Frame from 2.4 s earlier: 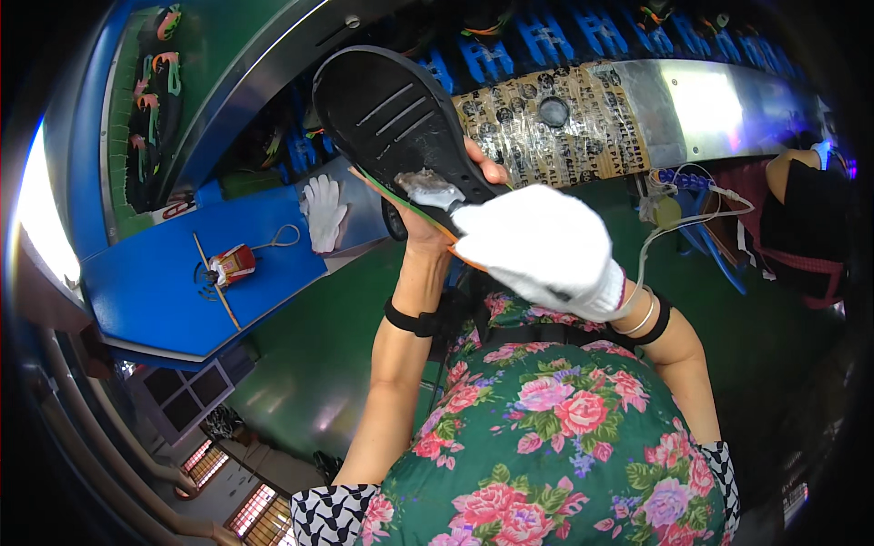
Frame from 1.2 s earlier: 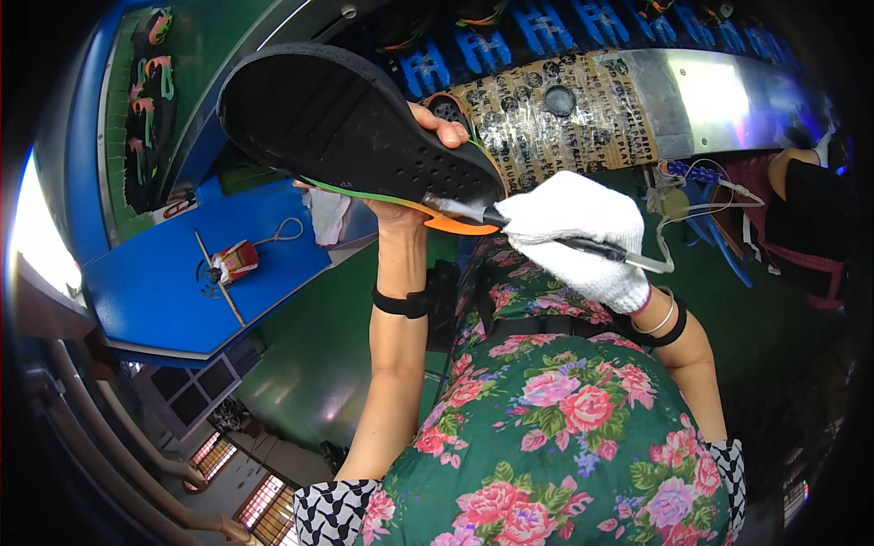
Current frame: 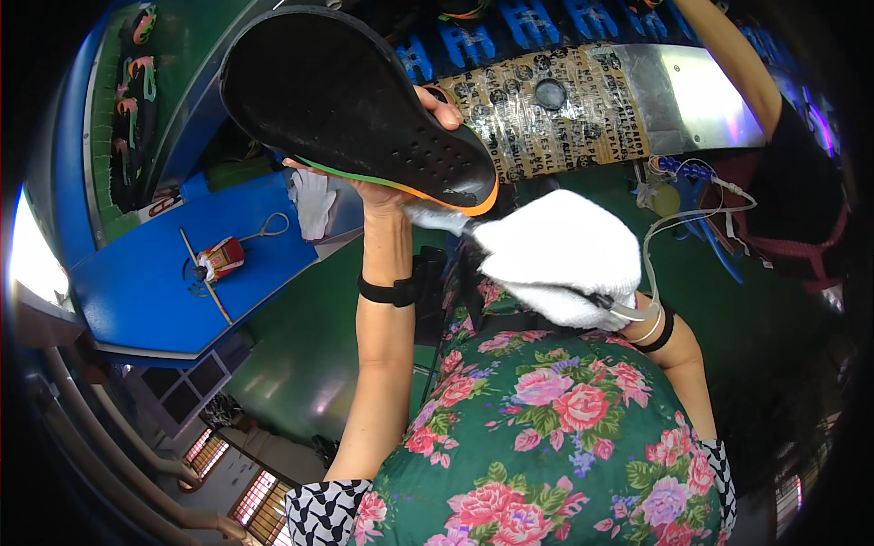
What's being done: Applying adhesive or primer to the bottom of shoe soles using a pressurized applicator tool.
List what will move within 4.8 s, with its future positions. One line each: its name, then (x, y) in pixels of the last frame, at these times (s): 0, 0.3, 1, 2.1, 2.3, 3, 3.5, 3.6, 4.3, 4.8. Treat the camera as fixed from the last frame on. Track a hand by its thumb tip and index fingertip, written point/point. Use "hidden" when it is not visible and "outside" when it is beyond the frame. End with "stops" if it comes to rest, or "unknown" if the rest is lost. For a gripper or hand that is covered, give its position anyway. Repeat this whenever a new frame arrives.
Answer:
black shoe sole with orange and green trim: (361, 120) (362, 118) (384, 111) (470, 126) (470, 138) (444, 149) (439, 126) (437, 145) (373, 125) (348, 134)
glue brush applicator with hose: (508, 259) (516, 254) (534, 244) (536, 231) (555, 162) (538, 175) (476, 189) (506, 164) (488, 186) (484, 256)
left hand: (311, 176)/(420, 90) (285, 174)/(424, 93) (300, 140)/(444, 92) (404, 81)/(498, 111) (427, 123)/(479, 110) (391, 160)/(469, 109) (420, 151)/(499, 118) (411, 146)/(486, 109) (336, 146)/(422, 76) (319, 153)/(391, 80)
right hand: (503, 277)/(481, 266) (503, 268)/(497, 252) (515, 256)/(498, 238) (520, 247)/(515, 237) (536, 167)/(530, 149) (520, 184)/(510, 168) (482, 203)/(452, 175) (487, 191)/(462, 160) (477, 211)/(457, 194) (473, 262)/(457, 253)

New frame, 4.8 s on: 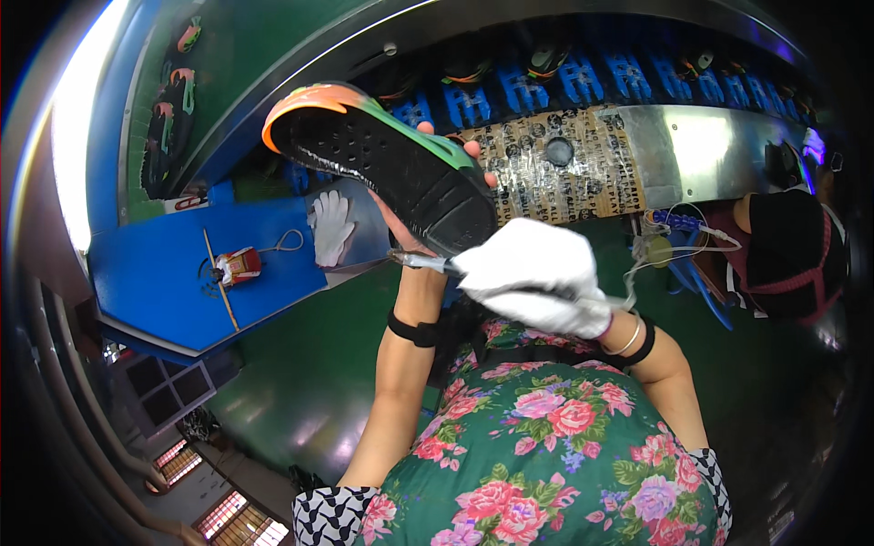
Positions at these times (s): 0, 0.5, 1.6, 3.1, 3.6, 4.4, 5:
black shoe sole with orange and green trim: (386, 167) (403, 148) (486, 154) hidden hidden hidden hidden
black shoe sole with orange and green trim: hidden hidden hidden hidden (312, 52) (485, 209) (472, 185)
glue brush applicator with hose: (494, 280) (495, 273) (490, 287) (550, 200) (589, 204) (535, 209) (501, 212)
left hand: (359, 178)/(428, 125) (355, 173)/(451, 126) (423, 150)/(466, 147) outside (314, 105)/(288, 96) (427, 198)/(513, 198) (416, 201)/(498, 165)
right hand: (484, 286)/(473, 274) (489, 284)/(472, 273) (490, 296)/(464, 289) (548, 206)/(545, 186) (593, 206)/(590, 188) (537, 222)/(533, 196) (504, 217)/(487, 197)

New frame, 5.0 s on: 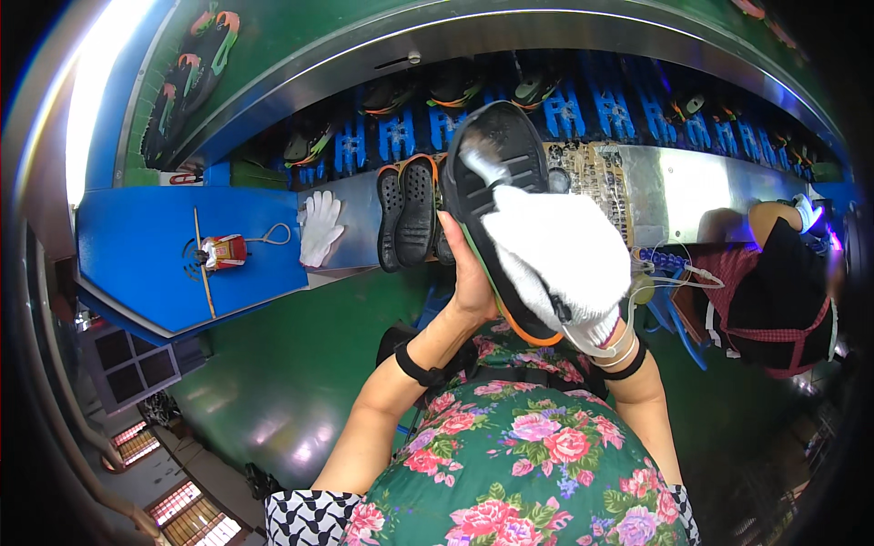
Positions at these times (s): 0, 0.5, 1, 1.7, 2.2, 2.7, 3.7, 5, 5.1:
black shoe sole with orange and green trim: (486, 205) (475, 189) (481, 188) (467, 183) (444, 172) (435, 162) (422, 149) (437, 156) (444, 156)
glue brush applicator with hose: (526, 239) (518, 245) (519, 243) (519, 280) (530, 279) (542, 278) (541, 284) (552, 299) (544, 303)
left hand: (429, 214)/(512, 188) (419, 211)/(505, 185) (411, 200)/(506, 180) (398, 187)/(511, 199) (385, 183)/(490, 175) (385, 187)/(488, 170) (363, 169)/(478, 158) (357, 178)/(497, 172) (370, 178)/(498, 173)
right hand: (525, 244)/(516, 224) (505, 268)/(487, 237) (514, 263)/(501, 237) (508, 291)/(502, 278) (521, 290)/(518, 274) (524, 288)/(524, 275) (529, 289)/(532, 274) (539, 300)/(539, 285) (536, 306)/(537, 292)

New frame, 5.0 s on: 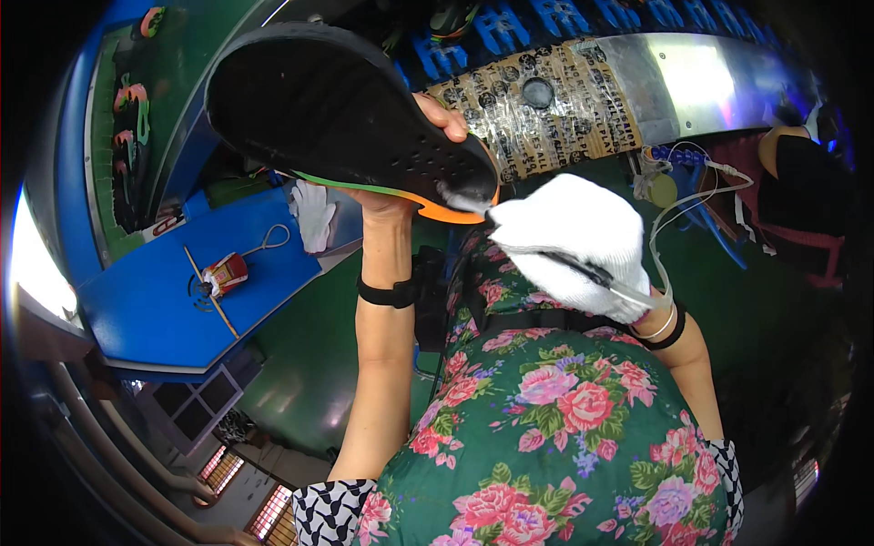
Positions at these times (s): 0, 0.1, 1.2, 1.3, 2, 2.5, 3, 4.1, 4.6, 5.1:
black shoe sole with orange and green trim: (352, 123) (358, 119) (494, 136) (483, 134) (465, 130) (494, 139) (473, 134) (376, 112) (386, 112) (441, 112)
glue brush applicator with hose: (533, 243) (523, 250) (526, 241) (533, 245) (586, 178) (610, 158) (534, 135) (516, 235) (524, 267) (525, 245)
left hand: (281, 178)/(427, 114) (291, 174)/(429, 115) (440, 79)/(498, 123) (429, 76)/(496, 118) (419, 137)/(461, 119) (434, 141)/(517, 112) (422, 142)/(510, 115) (327, 136)/(424, 51) (330, 137)/(444, 65) (360, 118)/(478, 71)
right hand: (519, 246)/(510, 232) (517, 255)/(509, 241) (519, 265)/(493, 263) (521, 262)/(502, 258) (551, 184)/(545, 173) (580, 163)/(582, 137) (527, 179)/(508, 137) (503, 239)/(492, 226) (504, 278)/(492, 270) (512, 270)/(499, 259)

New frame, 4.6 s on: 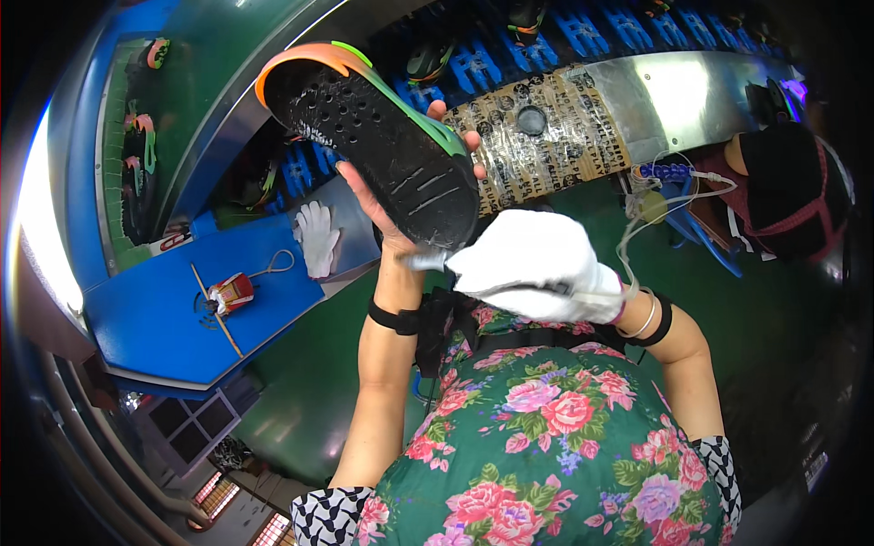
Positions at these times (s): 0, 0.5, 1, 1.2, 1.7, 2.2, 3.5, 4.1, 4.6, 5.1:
black shoe sole with orange and green trim: (378, 146) (425, 145) (473, 129) (458, 127) (460, 163) (318, 196) hidden hidden hidden hidden
black shoe sole with orange and green trim: hidden hidden hidden hidden hidden hidden hidden hidden (271, 127) (460, 192)
glue brush applicator with hose: (498, 276) (499, 256) (492, 275) (497, 254) (525, 129) (572, 177) (560, 186) (563, 183) (566, 172) (516, 180)
left hand: (331, 168)/(427, 103) (356, 151)/(456, 107) (392, 147)/(452, 128) (388, 143)/(447, 126) (412, 159)/(477, 149) (274, 240)/(332, 172) (185, 120)/(134, 148) outside (277, 158)/(246, 139) (379, 188)/(472, 164)
right hand: (481, 287)/(469, 278) (489, 280)/(475, 269) (496, 290)/(463, 288) (489, 274)/(475, 264) (509, 151)/(485, 136) (581, 185)/(576, 165) (563, 187)/(558, 172) (557, 185)/(551, 169) (566, 177)/(551, 152) (504, 190)/(497, 171)

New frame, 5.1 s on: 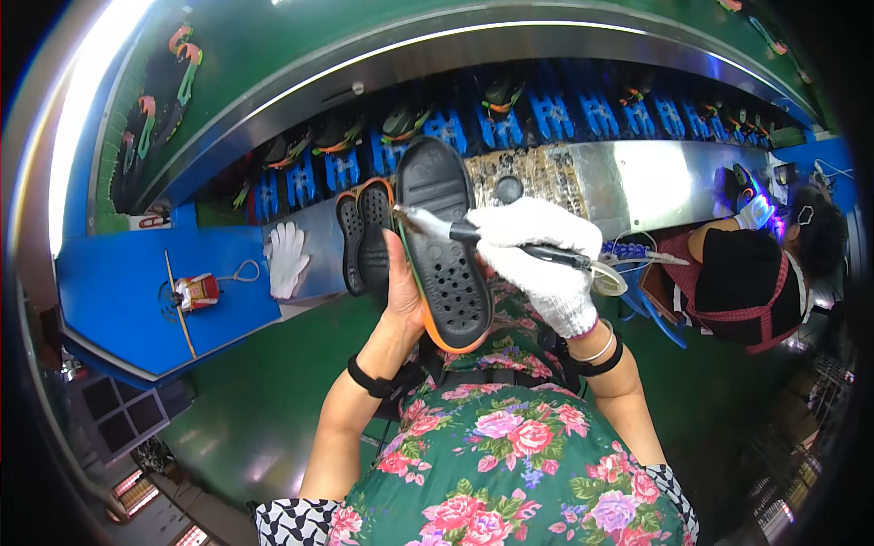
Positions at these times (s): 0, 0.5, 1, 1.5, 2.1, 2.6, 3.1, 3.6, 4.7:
black shoe sole with orange and green trim: (441, 246) (448, 220) (432, 212) (417, 226) (401, 209) (382, 202) (376, 197) (366, 195) (371, 191)
glue brush applicator with hose: (498, 242) (487, 230) (455, 262) (472, 249) (472, 274) (474, 296) (476, 301) (481, 304) (460, 324)
left hand: (370, 229)/(456, 223) (399, 228)/(471, 206) (370, 238)/(444, 211) (371, 232)/(427, 208) (333, 217)/(452, 220) (316, 216)/(432, 197) (312, 216)/(422, 198) (291, 228)/(415, 195) (295, 233)/(428, 190)
right hand: (487, 248)/(486, 232) (477, 255)/(454, 222) (461, 276)/(443, 246) (471, 272)/(456, 250) (466, 292)/(454, 273) (464, 309)/(457, 292) (466, 311)/(462, 301) (469, 312)/(465, 302) (458, 340)/(444, 328)

